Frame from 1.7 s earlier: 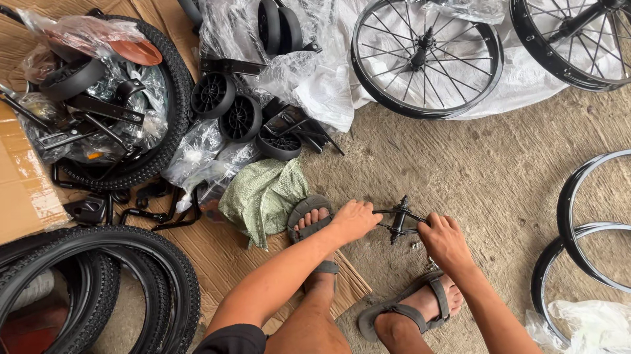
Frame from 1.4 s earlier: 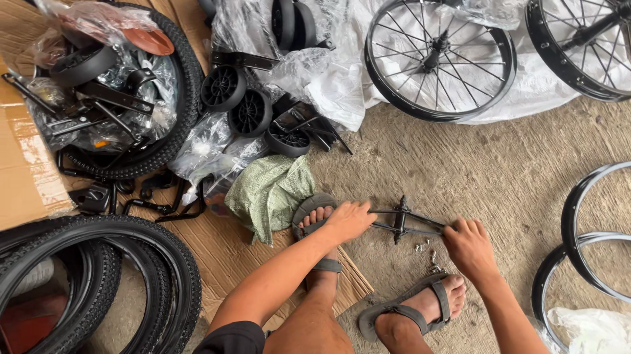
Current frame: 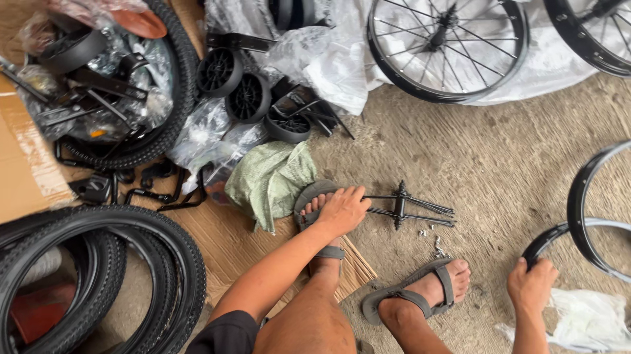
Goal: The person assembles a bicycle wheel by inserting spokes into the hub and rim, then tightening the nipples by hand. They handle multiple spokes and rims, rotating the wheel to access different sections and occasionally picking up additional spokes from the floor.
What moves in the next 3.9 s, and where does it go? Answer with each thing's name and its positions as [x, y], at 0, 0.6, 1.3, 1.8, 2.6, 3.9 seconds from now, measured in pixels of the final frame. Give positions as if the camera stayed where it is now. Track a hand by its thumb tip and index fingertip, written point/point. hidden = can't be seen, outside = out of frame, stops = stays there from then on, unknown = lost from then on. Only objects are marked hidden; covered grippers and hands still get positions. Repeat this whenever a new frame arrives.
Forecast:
black wheel rim: [587, 285] [611, 303] [514, 248] [444, 199] [461, 265] [440, 255]
clear plastic wrap scrap: [584, 320] outside [544, 272] [519, 205] [552, 229] outside
left hand: [371, 207]/[368, 201] [379, 210]/[377, 198] [371, 209]/[372, 199] [344, 171]/[375, 180] [367, 204]/[366, 223] [362, 197]/[363, 219]
right hand: [519, 242]/[538, 251] [565, 267]/[580, 288] [501, 327]/[511, 309] [418, 294]/[422, 277] [576, 253]/[525, 228] [514, 249]/[503, 229]

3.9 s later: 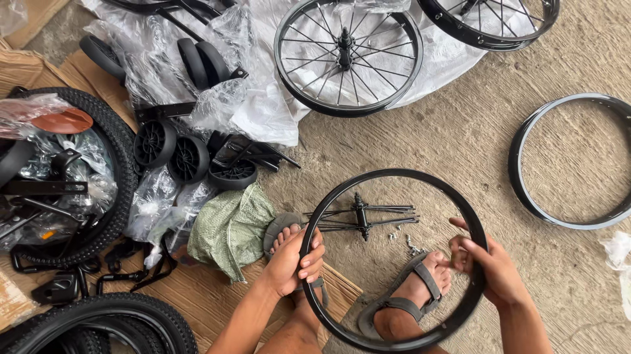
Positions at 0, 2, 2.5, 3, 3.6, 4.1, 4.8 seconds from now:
black wheel rim: [393, 261] [380, 320] [382, 337] [373, 320] [380, 319] stops
left hand: [309, 225]/[314, 247] outside outside outside [384, 331]/[385, 318] [359, 242]/[357, 217] [353, 226]/[357, 219]
right hand: [462, 233]/[452, 215] [378, 223]/[372, 217] [388, 226]/[384, 218] [389, 225]/[389, 218] [388, 228]/[388, 216] [381, 224]/[376, 218] [375, 225]/[375, 222]

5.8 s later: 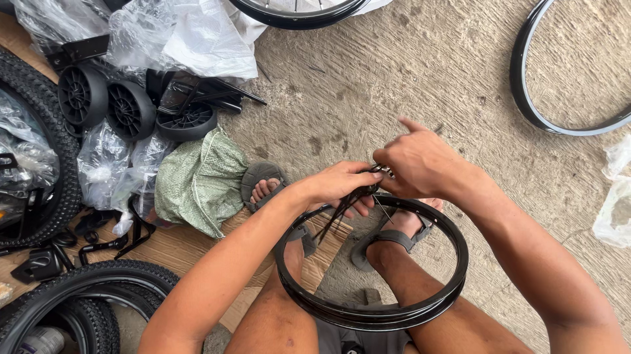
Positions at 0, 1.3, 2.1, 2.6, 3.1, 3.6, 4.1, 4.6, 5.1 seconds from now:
black hub with spokes: [375, 177] [339, 198] [330, 179] [338, 177] [336, 188] [353, 197] [366, 207] outside outside
black wheel rim: [371, 262] [371, 262] [372, 241] [356, 196] [345, 198] [341, 202] [339, 203] [377, 336] outside
left hand: [377, 172]/[379, 180] [348, 193]/[353, 196] [335, 174]/[344, 175] [350, 197]/[353, 192] [343, 216]/[339, 200] [359, 214]/[360, 203] [378, 194]/[377, 196] [415, 333]/[409, 343] outside
right hand: [381, 174]/[390, 169] [403, 175]/[399, 176] [405, 172]/[407, 170] [422, 143]/[421, 134] [436, 160]/[440, 150] [413, 174]/[419, 159] [428, 167]/[431, 151] [486, 235]/[485, 215] outside/[438, 333]

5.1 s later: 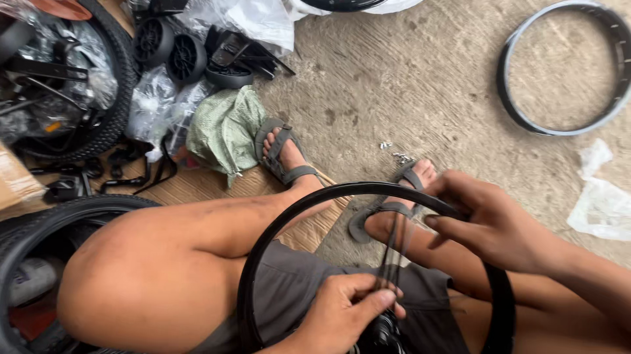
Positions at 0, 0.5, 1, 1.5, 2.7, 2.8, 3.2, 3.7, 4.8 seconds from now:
black hub with spokes: [383, 326] [348, 301] [354, 298] [356, 303] [349, 338] [348, 343] [355, 349] outside [331, 316]
black wheel rim: [377, 300] [365, 303] [362, 294] [359, 288] [384, 282] [380, 286] [350, 298] [371, 283] [347, 302]
left hand: [388, 290]/[395, 293] [346, 259]/[363, 264] [359, 260]/[371, 256] [361, 265]/[369, 268] [359, 298]/[364, 303] [355, 300]/[361, 303] [362, 309]/[370, 309] [353, 318]/[355, 328] [336, 274]/[340, 278]
right hand: [429, 219]/[422, 201] [408, 215]/[405, 197] [364, 254]/[348, 231] [353, 214]/[348, 181] [472, 246]/[479, 212] [436, 208]/[440, 157] [290, 211]/[311, 191] [445, 228]/[473, 247] [411, 211]/[427, 222]

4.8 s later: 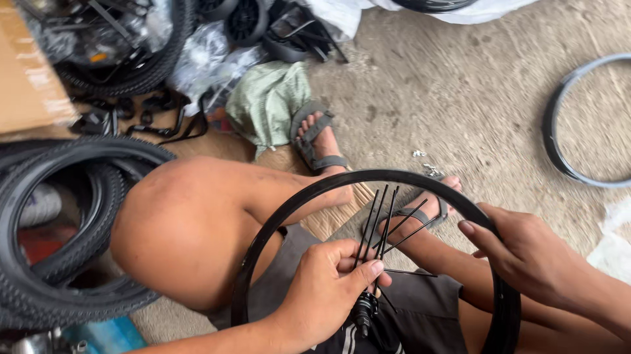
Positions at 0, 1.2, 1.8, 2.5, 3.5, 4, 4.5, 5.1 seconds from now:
black hub with spokes: [365, 305] [371, 289] [377, 294] [396, 289] [397, 273] [387, 260] [384, 243] [385, 242]
left hand: [378, 265]/[379, 270] [379, 247]/[379, 244] [385, 263]/[382, 259] [402, 255]/[401, 249] [387, 242]/[384, 246] [376, 222]/[376, 223] [369, 206]/[369, 210] [367, 207]/[368, 206]
right hand: [461, 221]/[471, 236] [393, 224]/[379, 229] [399, 240]/[395, 247] [422, 229]/[412, 231] [427, 213]/[420, 217] [438, 157]/[419, 160] [474, 127]/[446, 114] [481, 122]/[466, 110]

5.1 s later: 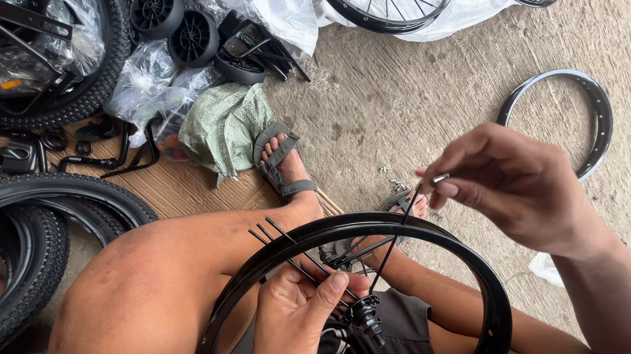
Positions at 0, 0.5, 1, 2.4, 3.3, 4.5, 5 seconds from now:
black hub with spokes: [363, 310] [362, 311] [362, 313] [363, 313] [362, 318] [363, 327] [361, 326]
silver spoke nipple: [440, 178] [423, 181] [423, 181] [420, 179] [407, 200] [397, 205] [404, 197]
left hand: [341, 272]/[343, 265] [341, 270]/[341, 262] [341, 269]/[344, 265] [342, 272]/[342, 264] [346, 278]/[343, 278] [348, 288]/[339, 289] [346, 285]/[339, 287]
right hand: [455, 190]/[439, 177] [438, 186]/[424, 179] [440, 184]/[429, 180] [432, 183]/[421, 177] [417, 201]/[423, 199] [412, 205]/[402, 205] [422, 201]/[402, 199]

